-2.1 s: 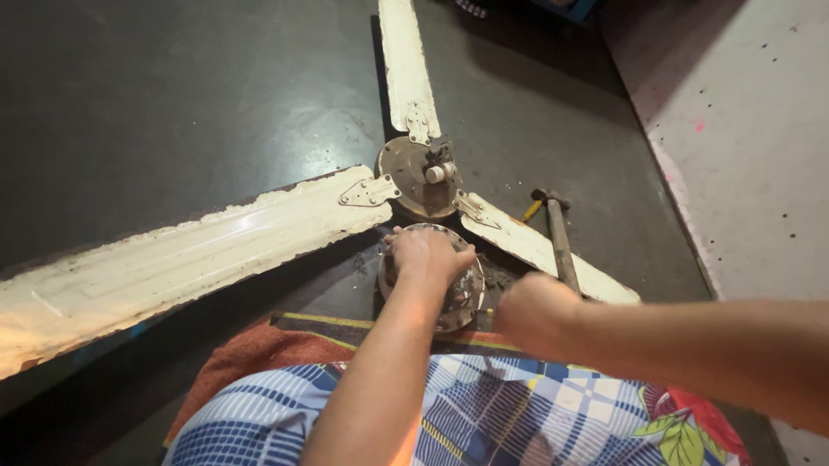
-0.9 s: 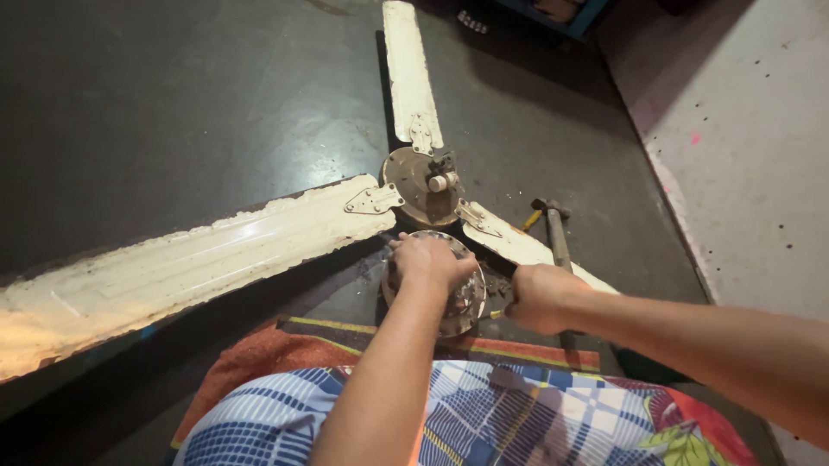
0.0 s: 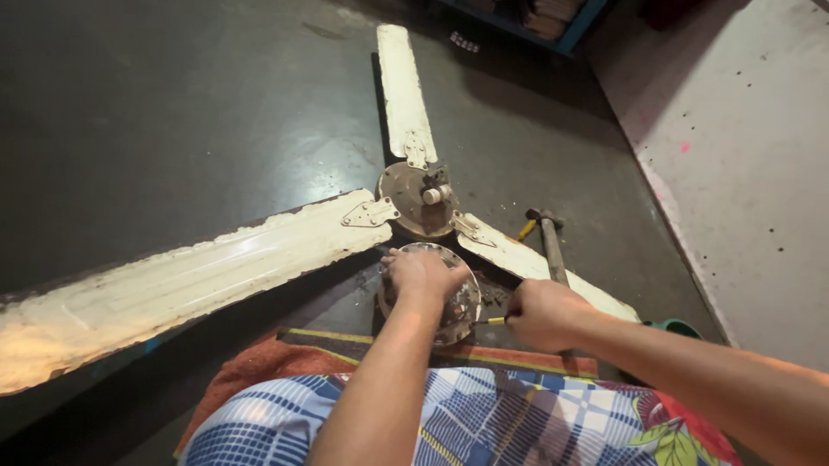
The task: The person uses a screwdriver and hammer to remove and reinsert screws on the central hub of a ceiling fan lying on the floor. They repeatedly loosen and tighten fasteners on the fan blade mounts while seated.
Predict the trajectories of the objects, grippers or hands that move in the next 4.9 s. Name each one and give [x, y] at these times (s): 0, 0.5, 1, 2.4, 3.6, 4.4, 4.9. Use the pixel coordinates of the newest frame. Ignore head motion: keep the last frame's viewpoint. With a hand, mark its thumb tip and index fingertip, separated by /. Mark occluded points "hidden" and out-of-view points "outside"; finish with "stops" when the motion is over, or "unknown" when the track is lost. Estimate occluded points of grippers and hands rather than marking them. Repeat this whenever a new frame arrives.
round metal fan motor housing: [430, 294] [428, 291] [427, 297] [430, 294] [429, 285] [429, 282] [426, 274]
purple and yellow screwdriver: [506, 320] [492, 311] [494, 318] [518, 326] [523, 301] [537, 298] [525, 272]
left hand: [462, 265]/[418, 262] [461, 265]/[426, 262] [464, 275]/[428, 265] [461, 262]/[414, 265] [429, 257]/[410, 262] [425, 256]/[407, 262] [421, 257]/[398, 249]
right hand: [512, 322]/[514, 325] [510, 317]/[517, 316] [501, 324]/[517, 323] [531, 334]/[533, 324] [541, 304]/[537, 294] [555, 288]/[559, 284] [549, 267]/[562, 264]

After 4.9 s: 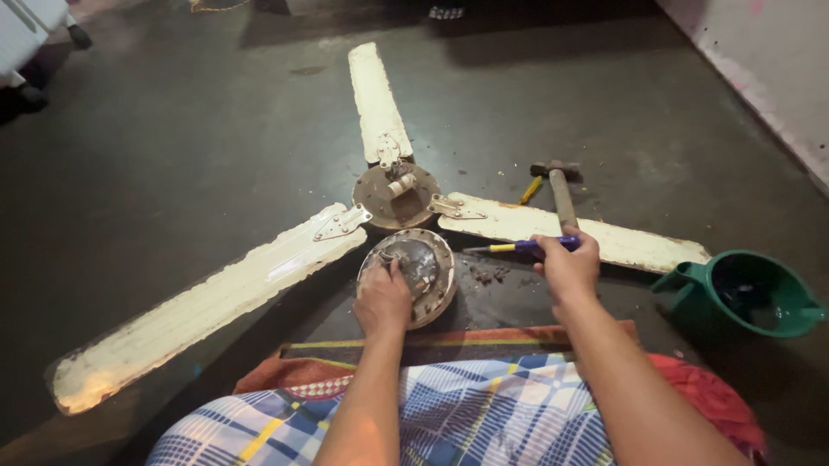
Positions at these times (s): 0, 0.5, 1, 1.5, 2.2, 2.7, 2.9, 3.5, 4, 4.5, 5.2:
round metal fan motor housing: [408, 277] [403, 279] [402, 282] [402, 299] [386, 289] [384, 290] [385, 291] [388, 292] [393, 290] [382, 286] [382, 286]
purple and yellow screwdriver: [518, 247] [510, 250] [510, 251] [511, 239] [499, 240] [499, 245] [499, 246] [500, 266] [499, 265] [509, 262] [477, 215]
left hand: [393, 262]/[378, 259] [389, 261]/[382, 274] [389, 261]/[381, 275] [411, 284]/[392, 251] [378, 246]/[381, 240] [376, 247]/[382, 241] [376, 250]/[380, 243] [397, 255]/[384, 242] [463, 257]/[466, 230] [489, 271]/[477, 273] [464, 227]/[451, 236]
right hand: [539, 236]/[566, 227] [531, 233]/[555, 224] [534, 235]/[560, 228] [530, 221]/[543, 228] [523, 217]/[538, 218] [521, 225]/[534, 227] [520, 227]/[535, 229] [522, 253]/[535, 264] [520, 248]/[537, 255] [528, 250]/[538, 257] [558, 246]/[578, 248]

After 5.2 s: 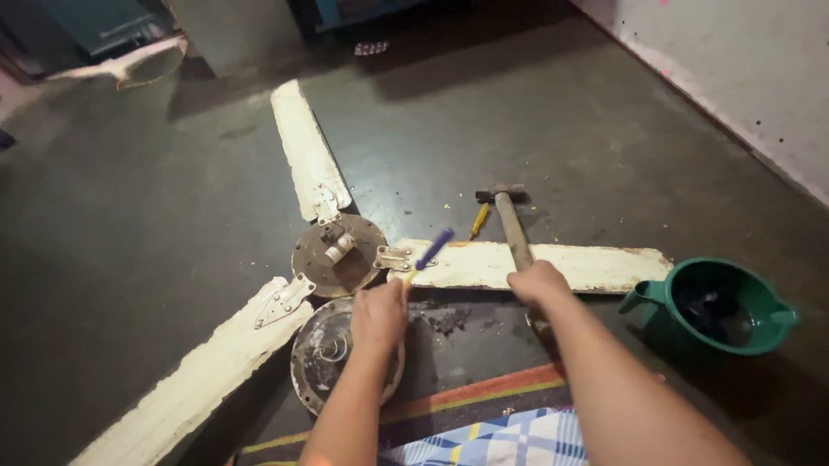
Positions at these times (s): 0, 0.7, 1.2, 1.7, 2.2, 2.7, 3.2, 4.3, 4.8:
purple and yellow screwdriver: [417, 268] [384, 245] [391, 254] [394, 259] [393, 255] [396, 257] [398, 259] [388, 262] [382, 262]
wooden-handled hammer: [519, 249] [507, 221] [488, 222] [545, 219] [517, 229] [518, 231] [510, 220] [522, 222] [538, 221]
left hand: [406, 284]/[396, 296] [379, 264]/[373, 274] [385, 272]/[377, 284] [387, 277]/[379, 288] [386, 274]/[378, 286] [389, 274]/[381, 285] [391, 275]/[382, 287] [380, 283]/[372, 296] [375, 282]/[366, 293]
right hand: [512, 278]/[534, 275] [532, 264]/[542, 253] [511, 264]/[517, 251] [526, 245]/[546, 247] [534, 259]/[547, 245] [524, 259]/[540, 255] [510, 251]/[530, 248] [524, 252]/[540, 255] [529, 252]/[535, 249]

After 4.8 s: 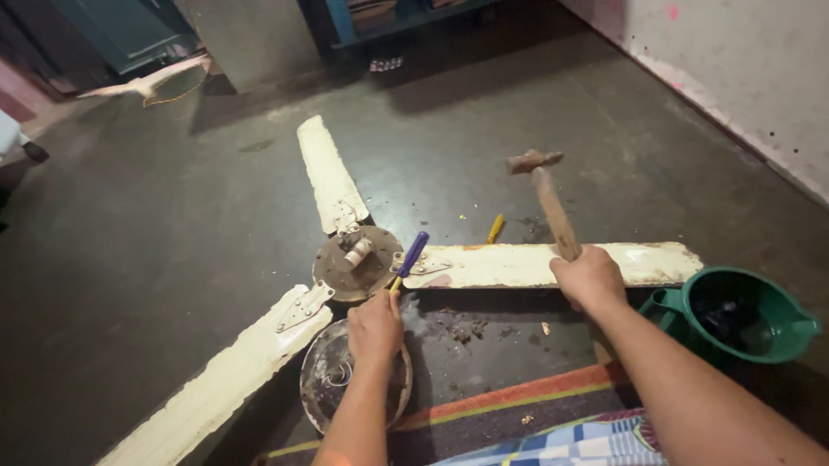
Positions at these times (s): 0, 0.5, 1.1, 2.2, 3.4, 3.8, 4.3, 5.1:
round metal fan motor housing: [355, 377] [355, 377] [355, 377] [346, 408] [345, 406] [345, 407] [350, 407] [337, 396]
purple and yellow screwdriver: [403, 273] [409, 282] [418, 291] [438, 349] [428, 384] [415, 397] [423, 399] [400, 319]
wooden-handled hammer: [562, 233] [532, 236] [534, 263] [509, 306] stops
left hand: [396, 293]/[387, 305] [402, 300]/[393, 312] [408, 307]/[398, 317] [369, 351]/[371, 344] [324, 356]/[320, 363] [319, 369]/[317, 370] [327, 367]/[327, 369] [337, 338]/[331, 340]
right hand: [551, 264]/[557, 262] [536, 273]/[549, 266] [540, 287]/[558, 306] [425, 346]/[462, 343] [409, 384]/[455, 377] [406, 402]/[442, 394] [423, 411]/[450, 403] [399, 327]/[427, 343]

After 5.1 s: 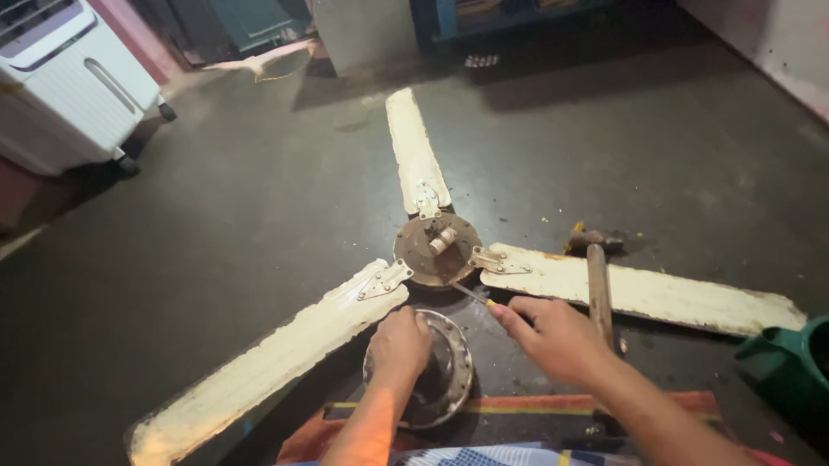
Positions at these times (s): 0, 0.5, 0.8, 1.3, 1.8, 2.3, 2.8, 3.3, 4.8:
round metal fan motor housing: [420, 368] [412, 365] [412, 365] [412, 365] [412, 365] [412, 365] [423, 372] [410, 372] [398, 374]
purple and yellow screwdriver: [494, 306] [477, 309] [485, 311] [485, 307] [484, 310] [488, 315] [505, 322] [505, 342] [491, 324]
left hand: [419, 314]/[412, 316] [429, 296]/[435, 289] [435, 295]/[442, 295] [428, 286]/[443, 288] [435, 287]/[450, 283] [437, 290]/[449, 288] [433, 340]/[405, 335] [386, 326]/[381, 337] [377, 324]/[372, 331]
right hand: [494, 312]/[516, 333] [473, 314]/[491, 327] [474, 317]/[493, 321] [482, 312]/[496, 325] [489, 311]/[496, 330] [493, 308]/[501, 338] [495, 325]/[504, 324] [507, 354]/[503, 342] [505, 303]/[509, 300]

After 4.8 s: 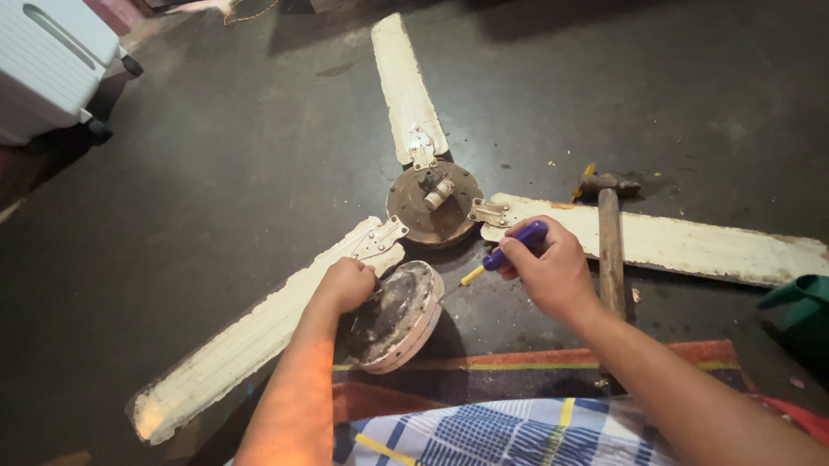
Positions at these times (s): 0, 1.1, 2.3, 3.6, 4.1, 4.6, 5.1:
round metal fan motor housing: [395, 317] [412, 328] [428, 316] [415, 324] [419, 326] [432, 318] [430, 318]
purple and yellow screwdriver: [488, 264] [504, 254] [488, 254] [468, 294] [509, 316] [505, 294] [507, 298]
left hand: [371, 268]/[367, 275] [387, 284]/[384, 295] [410, 245]/[441, 266] [441, 248]/[458, 268] [463, 302]/[435, 267] [467, 297]/[445, 264] [467, 305]/[444, 265]
right hand: [504, 241]/[509, 237] [521, 234]/[541, 206] [488, 245]/[499, 206] [463, 313]/[473, 285] [512, 322]/[546, 317] [508, 295]/[539, 283] [509, 304]/[542, 297]

